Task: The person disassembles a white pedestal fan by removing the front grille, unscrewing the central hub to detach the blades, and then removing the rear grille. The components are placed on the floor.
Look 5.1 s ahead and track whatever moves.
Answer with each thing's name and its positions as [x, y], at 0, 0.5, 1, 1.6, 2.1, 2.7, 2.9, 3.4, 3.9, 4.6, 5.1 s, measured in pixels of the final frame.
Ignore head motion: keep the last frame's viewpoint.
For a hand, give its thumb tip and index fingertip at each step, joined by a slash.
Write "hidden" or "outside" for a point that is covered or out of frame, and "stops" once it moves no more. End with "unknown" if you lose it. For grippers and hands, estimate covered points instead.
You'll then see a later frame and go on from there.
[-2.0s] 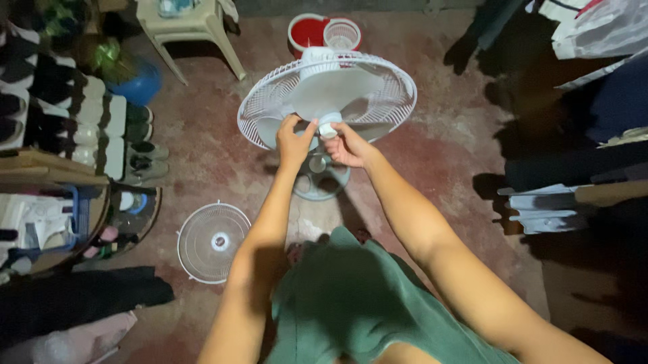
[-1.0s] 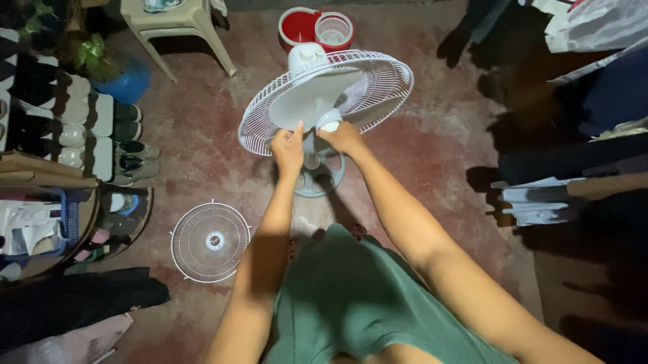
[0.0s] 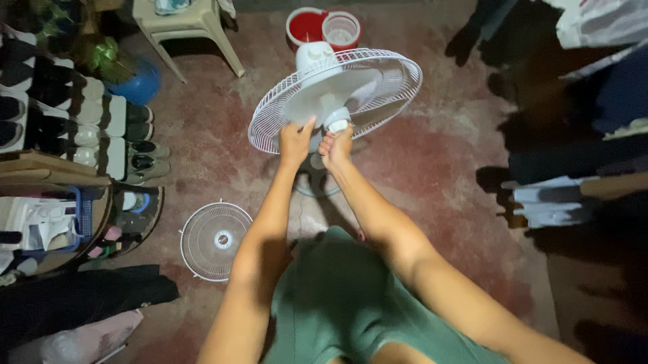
white blade cap: [338, 125] [331, 126] [331, 127] [331, 126] [330, 128] [329, 128] [330, 128] [336, 143] [344, 155] [344, 156] [311, 169]
grey three-blade fan propeller: [335, 111] [329, 112] [328, 114] [327, 112] [327, 114] [327, 114] [326, 114] [325, 116] stops
white pedestal fan with rear grille: [335, 99] [324, 97] stops
left hand: [316, 122]/[310, 130] [303, 121]/[306, 128] [303, 122]/[306, 129] [302, 121]/[306, 132] [302, 121]/[304, 129] [301, 122]/[304, 129] [300, 123]/[303, 128] [299, 123]/[303, 128] [334, 165]/[329, 147] [334, 171]/[337, 142] [319, 178]/[311, 158]
right hand: [352, 124]/[332, 136] [333, 143]/[344, 125] [337, 129]/[333, 127] [350, 124]/[324, 134] [348, 123]/[326, 135] [339, 124]/[329, 129] [342, 123]/[332, 130] [345, 126]/[330, 131] [351, 145]/[337, 135] [364, 130]/[329, 127] [345, 148]/[323, 157]

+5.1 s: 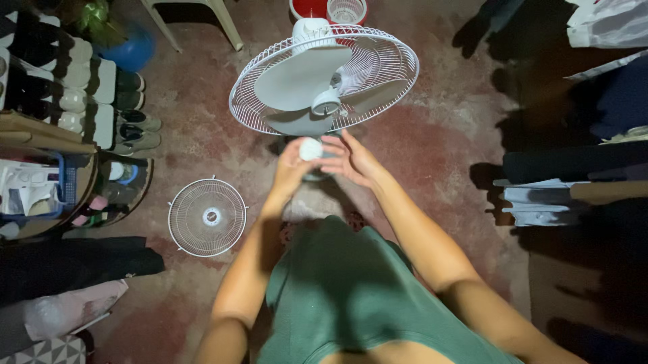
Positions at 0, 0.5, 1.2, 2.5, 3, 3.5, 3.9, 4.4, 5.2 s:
white blade cap: [311, 150] [300, 114] [302, 111] hidden hidden hidden hidden hidden hidden
left hand: [318, 160]/[311, 139] [302, 90]/[301, 96] [303, 89]/[308, 97] [332, 33]/[322, 18] [334, 22]/[317, 11] [334, 18]/[318, 12] [332, 22]/[319, 14] [330, 23]/[315, 15] [325, 24]/[310, 15]
right hand: [347, 131]/[324, 138] [343, 90]/[335, 91] [333, 84]/[327, 94] [334, 79]/[322, 88] [333, 81]/[325, 90] [332, 85]/[328, 100] [336, 83]/[330, 87] [333, 84]/[328, 88] [331, 99]/[328, 103]

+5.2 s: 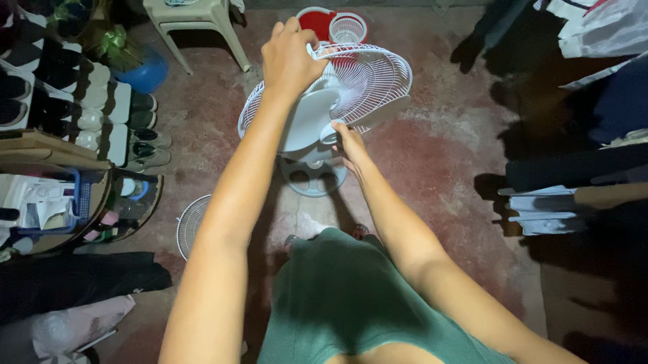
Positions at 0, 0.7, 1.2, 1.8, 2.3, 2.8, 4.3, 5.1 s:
white blade cap: hidden [278, 142] [281, 151] [236, 212] [205, 254] outside [190, 277] [174, 275]
grey three-blade fan propeller: [330, 131] [382, 161] [358, 161] [325, 155] [279, 210] [189, 275] [186, 258] [167, 261]
white pedestal fan with rear grille: [326, 97] [308, 99] stops
left hand: [328, 56]/[314, 49] [304, 137]/[301, 132] [298, 146]/[302, 147] [276, 162]/[303, 161] [188, 259]/[197, 244] outside [192, 277]/[181, 275] [182, 289]/[175, 291]
right hand: [334, 124]/[331, 128] [393, 139]/[361, 172] [375, 130]/[339, 150] [342, 146]/[318, 153] [289, 213]/[287, 214] [207, 282]/[204, 281] [203, 264]/[199, 264] [201, 275]/[200, 270]

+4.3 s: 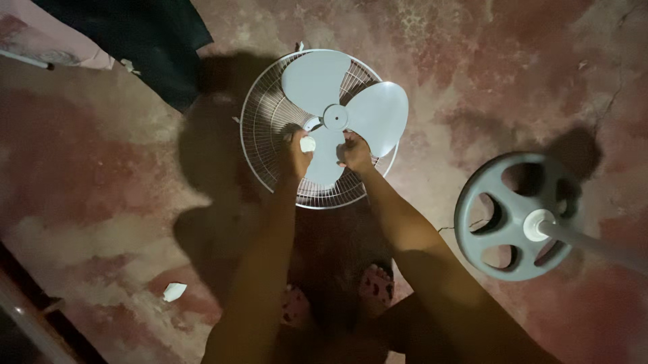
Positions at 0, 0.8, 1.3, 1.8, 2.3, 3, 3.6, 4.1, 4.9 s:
white blade cap: [308, 144] [331, 157] [331, 157] [331, 157] [331, 157] hidden hidden hidden hidden
left hand: [312, 151]/[306, 131] [333, 216]/[312, 191] outside outside unknown
right hand: [338, 149]/[333, 142] [380, 236]/[378, 215] outside outside outside unknown

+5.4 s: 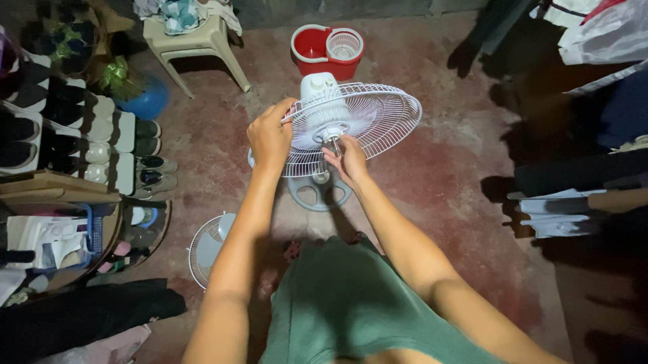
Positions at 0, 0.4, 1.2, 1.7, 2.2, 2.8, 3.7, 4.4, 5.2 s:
right hand: [343, 138]/[337, 137] [353, 136]/[343, 132] [337, 141]/[341, 136] [352, 138]/[342, 139] [362, 137]/[344, 139] [350, 135]/[335, 142] [333, 136]/[333, 137] [337, 151]/[338, 134] [325, 145]/[343, 141]

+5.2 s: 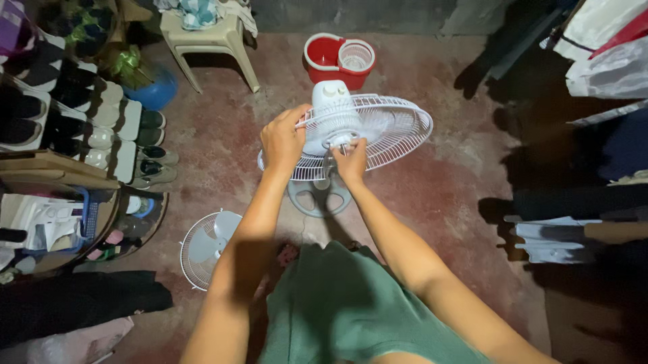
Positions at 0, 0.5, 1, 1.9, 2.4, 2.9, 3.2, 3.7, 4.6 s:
right hand: [333, 148]/[352, 145] [347, 137]/[340, 141] [345, 137]/[335, 142] [342, 137]/[346, 137] [367, 136]/[359, 140] [358, 140]/[338, 145] [353, 136]/[340, 138] [366, 135]/[354, 138] [356, 139]/[343, 145]

